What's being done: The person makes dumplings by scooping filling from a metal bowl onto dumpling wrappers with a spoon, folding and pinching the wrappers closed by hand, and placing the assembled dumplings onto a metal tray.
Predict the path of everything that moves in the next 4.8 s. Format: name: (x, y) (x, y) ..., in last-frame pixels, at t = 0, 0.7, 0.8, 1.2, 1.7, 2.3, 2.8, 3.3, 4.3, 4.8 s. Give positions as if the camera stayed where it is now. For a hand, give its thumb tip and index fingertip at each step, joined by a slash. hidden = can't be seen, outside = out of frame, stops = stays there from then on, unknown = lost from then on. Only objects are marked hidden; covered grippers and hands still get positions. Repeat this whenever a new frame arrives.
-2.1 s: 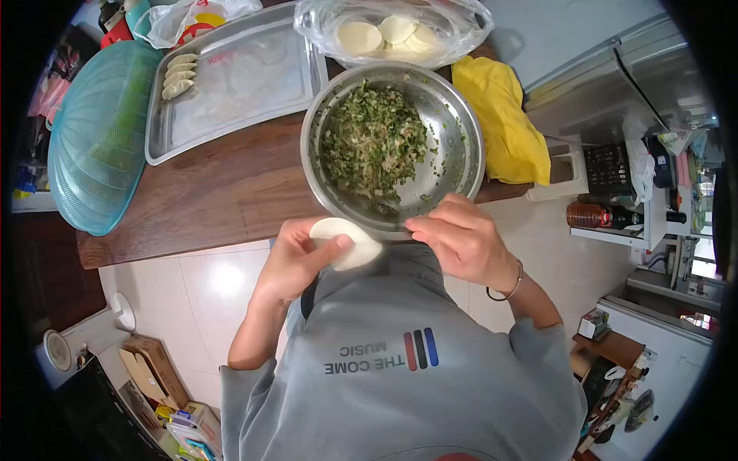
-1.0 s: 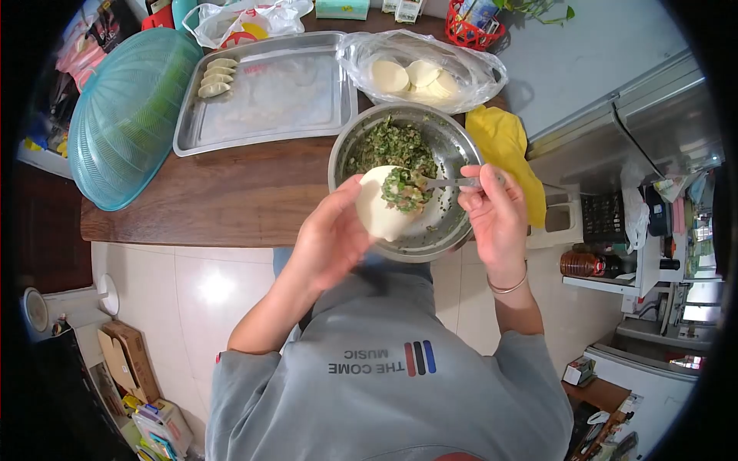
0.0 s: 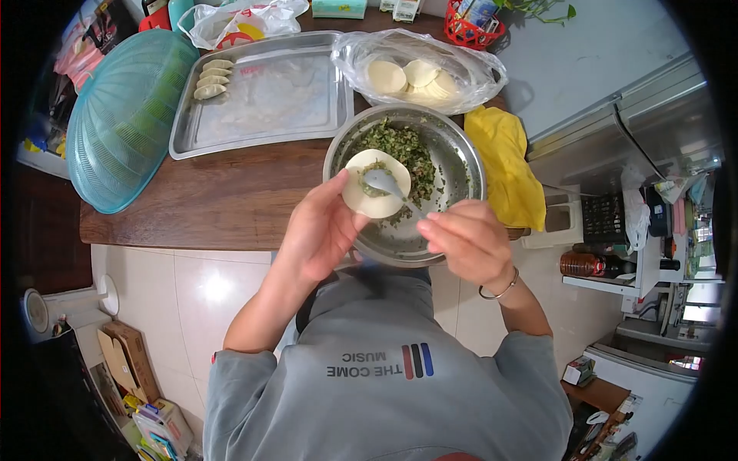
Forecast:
metal spoon: (406, 202) (417, 192) (412, 198) (408, 212) (423, 207) (433, 196) (438, 194) (447, 190) hidden hidden
round dumpling wrapper: (375, 184) (379, 184) (373, 178) (380, 188) (381, 193) (384, 196) (382, 193) (364, 180) (392, 215) (392, 216)
left hand: (338, 171)/(367, 171) (340, 172)/(377, 170) (337, 167)/(372, 164) (349, 175)/(377, 175) (355, 179)/(383, 178) (355, 180)/(385, 180) (351, 179)/(383, 178) (367, 195)/(375, 168) (408, 223)/(403, 204) (407, 219)/(404, 203)
right hand: (424, 241)/(423, 227) (438, 234)/(441, 216) (433, 238)/(431, 222) (437, 241)/(429, 230) (460, 220)/(455, 211) (476, 206)/(471, 200) (486, 205)/(476, 197) (486, 205)/(484, 197) (417, 231)/(425, 199) (425, 217)/(428, 208)

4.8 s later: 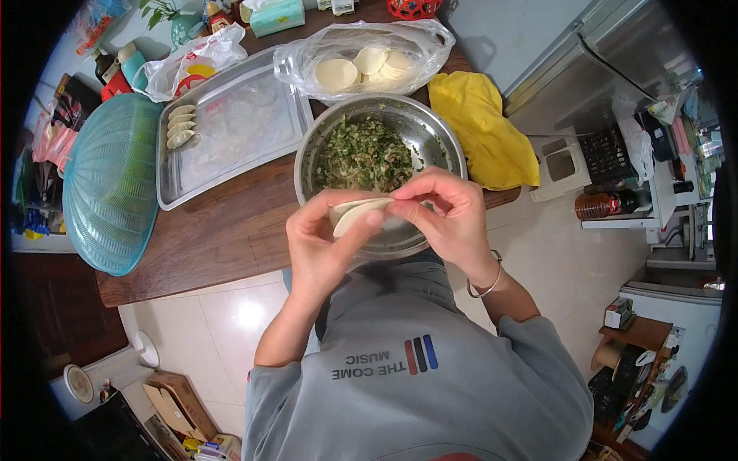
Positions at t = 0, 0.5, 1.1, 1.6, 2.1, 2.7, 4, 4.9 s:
left hand: (376, 214)/(369, 198) (369, 218)/(366, 199) (368, 224)/(362, 196) (367, 221)/(364, 199) (385, 231)/(378, 202) (381, 230)/(356, 185) (371, 225)/(372, 199) (350, 212)/(353, 198)
right hand: (393, 207)/(395, 197) (391, 219)/(389, 183) (391, 209)/(394, 198) (390, 226)/(385, 182) (389, 213)/(390, 204) (384, 228)/(376, 202) (381, 221)/(380, 210) (376, 217)/(371, 197)

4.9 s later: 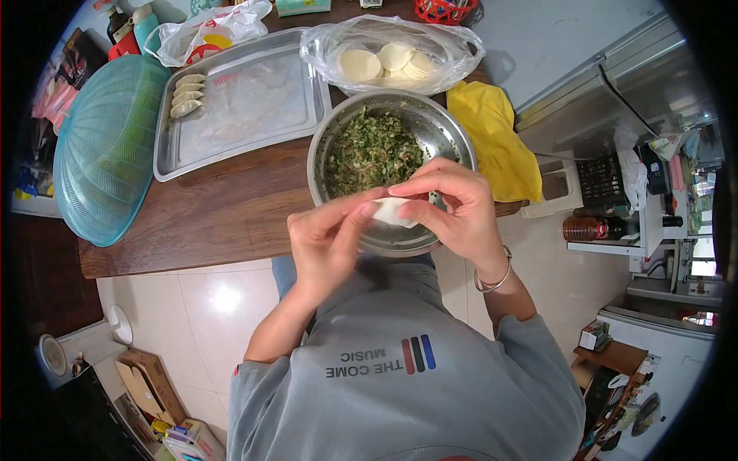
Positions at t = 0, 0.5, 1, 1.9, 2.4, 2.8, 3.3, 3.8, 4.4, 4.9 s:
round dumpling wrapper: (393, 212) (392, 211) (396, 211) (391, 209) (392, 210) (389, 217) (393, 209) (390, 215) (393, 203) (398, 192)
left hand: (369, 204)/(372, 191) (367, 203)/(373, 185) (362, 198)/(367, 185) (372, 191)/(382, 185) (371, 193)/(376, 193) (372, 187)/(379, 192) (368, 198)/(382, 201) (371, 194)/(374, 198) (357, 174)/(390, 190) (343, 186)/(387, 177)
right hand: (397, 212)/(396, 192) (397, 203)/(402, 195) (396, 187)/(398, 186) (397, 189)/(412, 191) (397, 188)/(417, 196) (398, 192)/(418, 202) (402, 184)/(416, 190) (394, 191)/(407, 192) (409, 180)/(423, 187) (422, 173)/(431, 183)

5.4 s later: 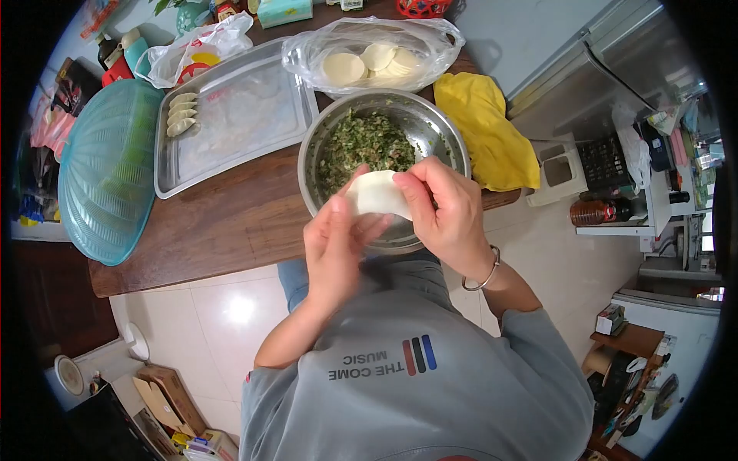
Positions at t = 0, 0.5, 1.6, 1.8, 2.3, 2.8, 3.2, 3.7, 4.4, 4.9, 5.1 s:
round dumpling wrapper: (377, 195) (361, 188) (357, 193) (360, 193) (358, 201) (361, 203) (360, 206) (358, 207) (367, 200) (370, 202) (372, 204)
left hand: (335, 192)/(360, 171) (367, 181)/(370, 171) (374, 193)/(372, 180) (368, 194)/(361, 175) (356, 197)/(352, 190) (363, 200)/(365, 190) (380, 215)/(368, 181) (380, 212)/(361, 172) (345, 195)/(354, 182) (366, 208)/(367, 187) (371, 211)/(372, 193)
right hand: (401, 177)/(412, 183) (397, 184)/(396, 178) (387, 192)/(393, 185) (391, 195)/(394, 188) (384, 204)/(382, 186) (381, 201)/(383, 188) (383, 197)/(384, 187) (382, 201)/(380, 188) (384, 194)/(375, 186) (384, 202)/(388, 193) (383, 201)/(387, 190)

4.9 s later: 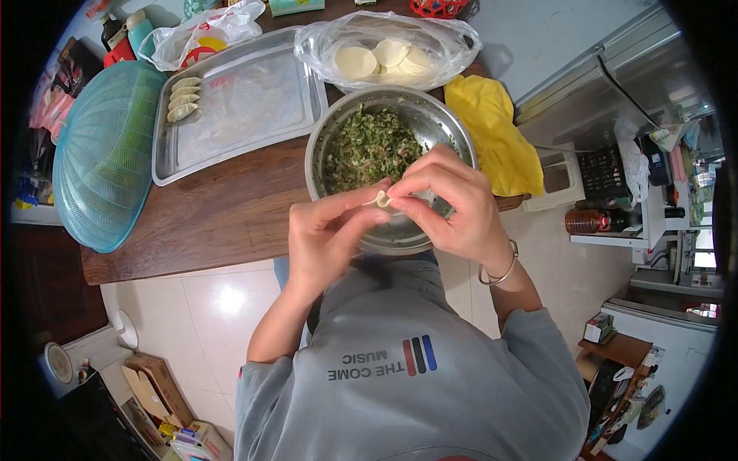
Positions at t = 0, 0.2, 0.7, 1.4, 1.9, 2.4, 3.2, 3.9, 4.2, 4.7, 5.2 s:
round dumpling wrapper: (383, 202) (384, 204) (392, 205) (387, 194) (388, 194) (391, 199) (394, 209) (402, 212) (393, 213) (368, 184) (273, 198)
left hand: (378, 207)/(379, 186) (382, 210)/(384, 192) (371, 200)/(372, 183) (373, 199)/(358, 160) (368, 195)/(367, 172) (368, 198)/(372, 178) (378, 206)/(380, 184) (396, 210)/(401, 194) (400, 211)/(403, 199) (329, 185)/(333, 142) (253, 198)/(250, 180)
right hand: (398, 202)/(403, 194) (397, 202)/(402, 190) (382, 225)/(389, 168) (390, 212)/(401, 172) (388, 212)/(401, 179) (389, 216)/(402, 181) (385, 226)/(394, 164) (387, 225)/(399, 150) (395, 222)/(398, 145) (372, 201)/(372, 135) (281, 192)/(266, 179)

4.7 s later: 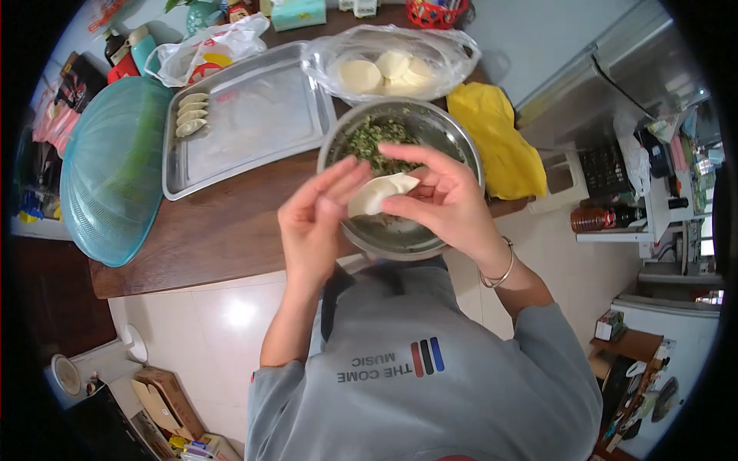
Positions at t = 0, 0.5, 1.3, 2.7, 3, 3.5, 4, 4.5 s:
round dumpling wrapper: (381, 192) (289, 209) (184, 138) (190, 136) stops
left hand: (344, 195)/(345, 154) (269, 209)/(265, 192) (195, 216)/(184, 199) (221, 185)/(188, 163) (330, 87)/(341, 75) (374, 88)/(377, 69) (360, 86)/(364, 79) (361, 86)/(363, 81)
right hand: (385, 208)/(382, 146) (297, 203)/(283, 191) (181, 134)/(183, 131) (273, 118)/(289, 111) (456, 172)/(456, 172) (480, 257)/(483, 232) (474, 255)/(477, 231) (475, 245)/(479, 227)

